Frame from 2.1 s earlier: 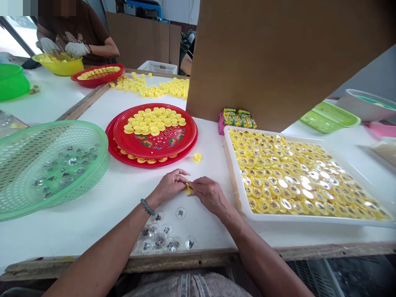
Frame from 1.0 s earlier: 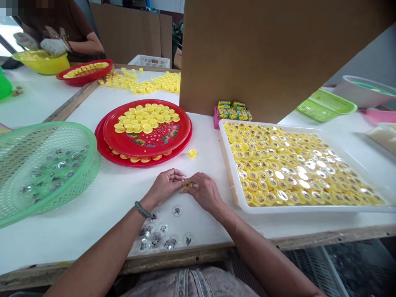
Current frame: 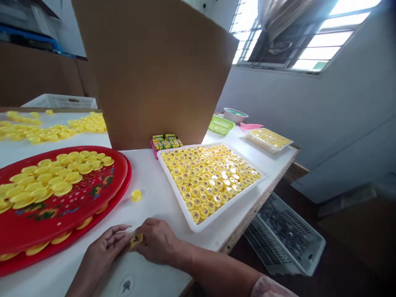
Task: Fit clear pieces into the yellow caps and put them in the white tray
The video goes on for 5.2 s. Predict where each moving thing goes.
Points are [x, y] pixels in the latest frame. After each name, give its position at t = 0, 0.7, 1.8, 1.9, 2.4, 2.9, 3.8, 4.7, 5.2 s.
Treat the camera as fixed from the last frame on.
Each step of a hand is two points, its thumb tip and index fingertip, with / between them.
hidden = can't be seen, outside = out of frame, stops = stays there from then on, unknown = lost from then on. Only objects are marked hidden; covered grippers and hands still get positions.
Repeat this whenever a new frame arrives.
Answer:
yellow cap with clear insert: [136, 240] [207, 165] hidden hidden hidden hidden hidden hidden hidden
yellow plastic cap: [136, 196] [136, 196] [124, 231] [124, 230] [125, 232] [125, 233] [123, 237] [132, 233] [133, 235]
clear printed disc: [127, 285] [127, 285] [127, 285] [127, 285] [132, 263] [137, 242] [132, 224] [129, 234] [130, 236]
small thin pick tool: hidden [129, 230] hidden hidden hidden [116, 245] hidden hidden hidden
left hand: [132, 234]/[128, 228] [129, 231]/[127, 228] [123, 241]/[118, 221] [121, 243]/[119, 228] [103, 253]/[118, 234] [112, 249]/[121, 241] [109, 247]/[109, 233] [114, 250]/[122, 240] [117, 248]/[124, 244]
right hand: [135, 249]/[136, 239] [209, 166]/[207, 162] [130, 239]/[116, 236] [124, 257]/[111, 252] outside [127, 247]/[129, 239] [123, 238]/[116, 227] [128, 240]/[120, 236] [131, 240]/[122, 240]

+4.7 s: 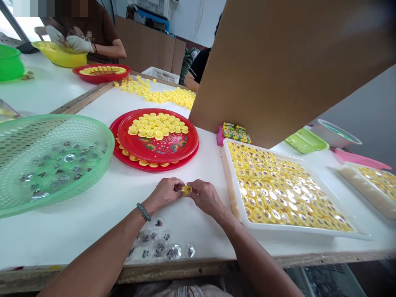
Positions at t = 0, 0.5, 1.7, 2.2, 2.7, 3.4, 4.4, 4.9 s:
yellow plastic cap: [186, 190] [187, 191] [186, 196] [234, 186] [274, 173] hidden hidden hidden
clear printed disc: [187, 189] [187, 191] [185, 194] [232, 185] [275, 173] hidden hidden hidden
right hand: [189, 193]/[185, 186] [190, 193]/[185, 190] [188, 194]/[186, 192] [239, 191]/[238, 182] [284, 180]/[281, 172] [183, 144]/[183, 142] [157, 145]/[160, 127] [155, 144]/[158, 130]

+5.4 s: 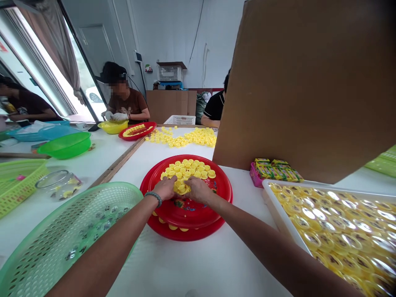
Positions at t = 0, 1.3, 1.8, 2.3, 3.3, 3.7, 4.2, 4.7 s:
bunch of yellow caps: [181, 186] [226, 218] [243, 265] [236, 262] stops
left hand: [181, 196]/[176, 181] [223, 228]/[215, 202] [237, 277]/[228, 249] [217, 274]/[217, 251] outside outside outside outside
right hand: [181, 195]/[184, 186] [228, 233]/[226, 212] [245, 286]/[241, 254] [260, 290]/[251, 266] outside outside outside outside

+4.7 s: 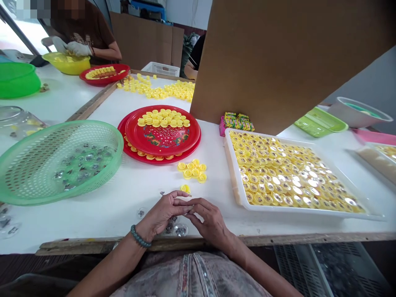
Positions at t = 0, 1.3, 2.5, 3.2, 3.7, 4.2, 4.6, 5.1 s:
yellow plastic cap: [185, 190] [189, 195] [191, 199] [191, 199] [190, 198] [189, 200] [192, 200] [197, 201]
clear printed disc: [187, 208] [205, 195] [193, 198] [192, 198] [191, 197] [191, 198] [196, 196] [206, 196]
left hand: [191, 209]/[189, 196] [185, 198]/[194, 192] [186, 198]/[190, 197] [187, 199]/[190, 199] [186, 198]/[189, 199] [186, 198]/[188, 200] [188, 196]/[190, 196] [189, 194]/[189, 194]
right hand: [189, 215]/[186, 215] [207, 195]/[204, 190] [197, 201]/[192, 196] [190, 202]/[190, 198] [191, 202]/[191, 198] [189, 203]/[192, 203] [196, 202]/[195, 193] [207, 198]/[206, 194]

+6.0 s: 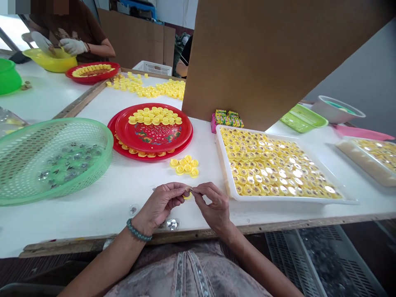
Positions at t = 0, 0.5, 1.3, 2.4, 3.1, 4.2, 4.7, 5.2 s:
yellow plastic cap: [187, 196] [187, 196] [186, 192] [187, 193] [188, 192] [239, 160] hidden hidden
clear printed disc: [191, 191] [187, 195] [187, 192] [187, 193] [188, 191] [237, 159] hidden hidden
left hand: [187, 189]/[189, 188] [186, 192]/[185, 185] [181, 193]/[182, 182] [190, 192]/[187, 192] [189, 187]/[182, 188] [182, 185]/[176, 188] [175, 188]/[173, 188] [169, 195]/[170, 197]
right hand: [197, 193]/[193, 192] [193, 201]/[186, 200] [192, 199]/[189, 189] [189, 196]/[192, 195] [190, 199]/[190, 182] [238, 164]/[235, 158] [184, 211]/[181, 206] [175, 210]/[171, 208]

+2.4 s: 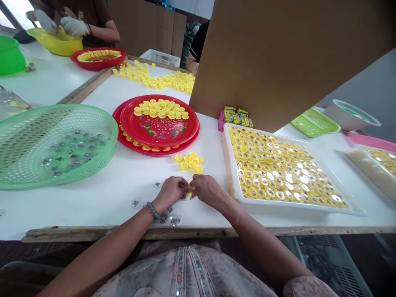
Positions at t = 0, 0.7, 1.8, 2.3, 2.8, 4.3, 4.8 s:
yellow plastic cap: [190, 191] [192, 190] [246, 161] hidden hidden hidden hidden
clear printed disc: [190, 191] [191, 189] [244, 160] hidden hidden hidden hidden
clear printed disc: hidden hidden hidden [177, 221] [174, 218] [188, 187] [189, 191]
left hand: [193, 190]/[189, 190] [192, 186]/[185, 186] [186, 183]/[179, 184] [178, 185]/[176, 185] [171, 192]/[172, 193] [185, 186]/[186, 187] [190, 188]/[188, 187]
right hand: [191, 194]/[194, 193] [192, 197]/[193, 180] [244, 165]/[241, 158] [186, 210]/[183, 204] [176, 208]/[173, 205] [190, 194]/[188, 179] [187, 192]/[188, 189]

